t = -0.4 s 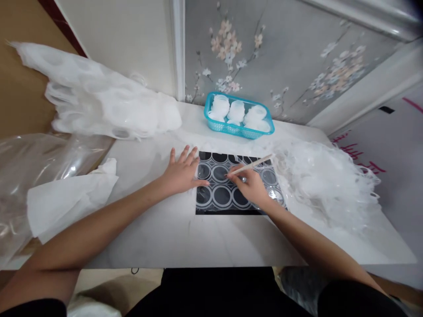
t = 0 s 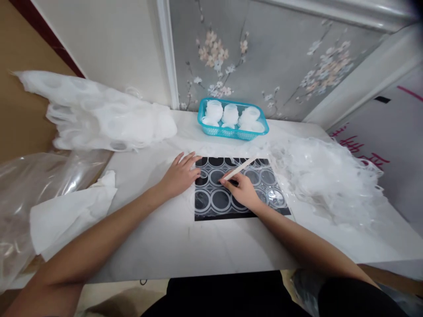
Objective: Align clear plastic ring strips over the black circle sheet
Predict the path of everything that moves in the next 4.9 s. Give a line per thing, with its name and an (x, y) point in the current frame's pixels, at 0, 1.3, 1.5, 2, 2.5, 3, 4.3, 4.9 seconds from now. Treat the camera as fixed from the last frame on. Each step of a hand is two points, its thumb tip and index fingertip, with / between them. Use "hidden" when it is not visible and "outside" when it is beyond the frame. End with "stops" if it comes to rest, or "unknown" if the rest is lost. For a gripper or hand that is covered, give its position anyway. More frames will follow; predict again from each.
white pen-shaped craft knife: (239, 169) (219, 188) (281, 135) (263, 172) (272, 154) (282, 175) (315, 173) (291, 177)
left hand: (199, 174)/(199, 174) (213, 197)/(214, 191) (213, 196)/(215, 191) (231, 194)/(234, 187) (232, 195)/(233, 188) (253, 199)/(252, 185) (265, 197)/(267, 182) (266, 198)/(267, 185)
right hand: (223, 180)/(222, 180) (229, 174)/(222, 173) (256, 147)/(249, 147) (243, 180)/(240, 180) (263, 162)/(256, 161) (260, 180)/(256, 180) (297, 168)/(289, 169) (277, 182)/(273, 180)

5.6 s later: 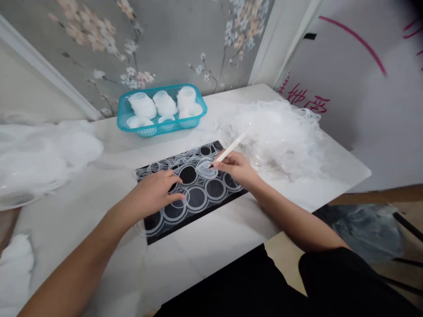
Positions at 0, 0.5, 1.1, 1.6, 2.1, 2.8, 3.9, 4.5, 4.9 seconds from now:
white pen-shaped craft knife: (231, 148) (221, 167) (305, 114) (218, 124) (212, 113) (179, 182) (168, 216) (175, 159) (197, 202)
translucent plastic ring sheet: (190, 184) (183, 191) (185, 188) (189, 185) (188, 182) (182, 194) (178, 194) stops
left hand: (186, 193)/(182, 184) (184, 193)/(182, 197) (163, 175)/(163, 168) (138, 180)/(134, 183) (114, 161)/(112, 163) (147, 232)/(152, 220) (157, 254)/(157, 234) (154, 252)/(159, 239) (169, 265)/(169, 232)
right hand: (214, 163)/(216, 164) (204, 195)/(205, 192) (253, 134)/(253, 132) (214, 146)/(214, 145) (211, 135)/(211, 134) (166, 207)/(166, 208) (158, 233)/(150, 236) (155, 178)/(150, 180) (182, 224)/(179, 223)

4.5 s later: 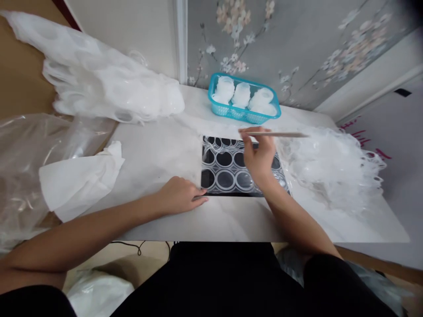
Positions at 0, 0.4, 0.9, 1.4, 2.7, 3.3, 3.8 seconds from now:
white pen-shaped craft knife: (274, 135) (256, 179) (254, 183) (295, 149) (257, 181) (278, 170) (280, 172)
left hand: (206, 198)/(204, 193) (219, 213)/(220, 191) (223, 213)/(224, 190) (228, 219)/(226, 191) (253, 215)/(242, 197) (247, 204)/(246, 197) (245, 204)/(246, 196)
right hand: (243, 143)/(235, 142) (234, 190)/(231, 188) (234, 189)/(230, 187) (265, 153)/(259, 152) (258, 177)/(252, 176) (256, 183)/(254, 184) (259, 182)/(257, 184)

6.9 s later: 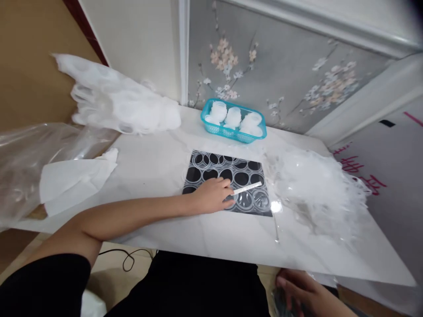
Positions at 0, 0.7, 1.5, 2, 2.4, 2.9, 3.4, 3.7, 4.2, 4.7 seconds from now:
white pen-shaped craft knife: (245, 188) (249, 185) (250, 208) (258, 208) (255, 228) (265, 205) (362, 193) (273, 204) (262, 233) (293, 212)
left hand: (234, 202)/(230, 196) (236, 195)/(231, 197) (226, 224)/(225, 211) (225, 226)/(224, 209) (228, 226)/(225, 212) (228, 228)/(223, 212) (231, 219)/(228, 209) (244, 229)/(242, 210) (247, 226)/(240, 210) (257, 224)/(248, 209)

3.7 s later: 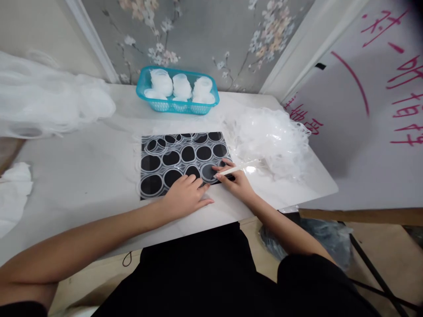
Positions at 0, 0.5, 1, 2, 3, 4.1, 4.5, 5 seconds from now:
white pen-shaped craft knife: (232, 170) (229, 199) (250, 171) (296, 111) (198, 153) (166, 160) (159, 172) (239, 109)
translucent plastic ring sheet: (186, 161) (186, 161) (186, 160) (186, 159) (183, 163) (178, 163) (178, 163) (182, 164)
left hand: (212, 201)/(208, 184) (214, 198)/(207, 185) (222, 193)/(214, 182) (227, 190)/(222, 178) (147, 201)/(149, 189) (146, 200)/(150, 183) (146, 200)/(149, 184) (143, 192)/(147, 186)
right hand: (217, 175)/(216, 179) (215, 185)/(210, 188) (233, 169)/(227, 167) (274, 110)/(267, 112) (177, 167)/(179, 171) (148, 173)/(147, 176) (149, 158)/(146, 162) (208, 110)/(203, 112)

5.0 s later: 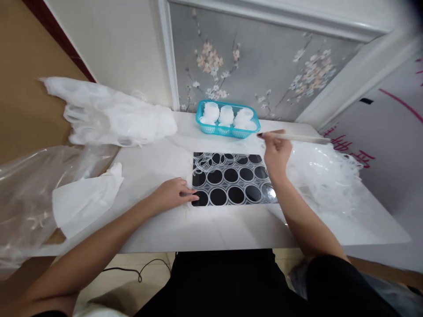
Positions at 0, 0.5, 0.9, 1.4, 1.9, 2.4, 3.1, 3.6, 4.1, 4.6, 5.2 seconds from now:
white pen-shaped craft knife: (294, 137) (237, 170) (235, 179) (278, 148) (252, 174) (243, 175) (263, 174) (302, 151) (339, 156) (287, 171) (278, 175)
left hand: (198, 197)/(197, 193) (218, 200)/(211, 187) (218, 207)/(212, 186) (221, 203)/(211, 189) (236, 202)/(228, 185) (237, 203)/(226, 188) (253, 196)/(243, 183) (262, 196)/(239, 189) (268, 192)/(252, 180) stops
right hand: (264, 136)/(256, 137) (219, 177)/(218, 183) (219, 184)/(216, 186) (255, 147)/(252, 150) (237, 177)/(237, 180) (248, 166)/(242, 165) (252, 175)/(250, 180) (281, 153)/(275, 155) (308, 152)/(299, 154) (269, 172)/(267, 176) (267, 176)/(263, 178)

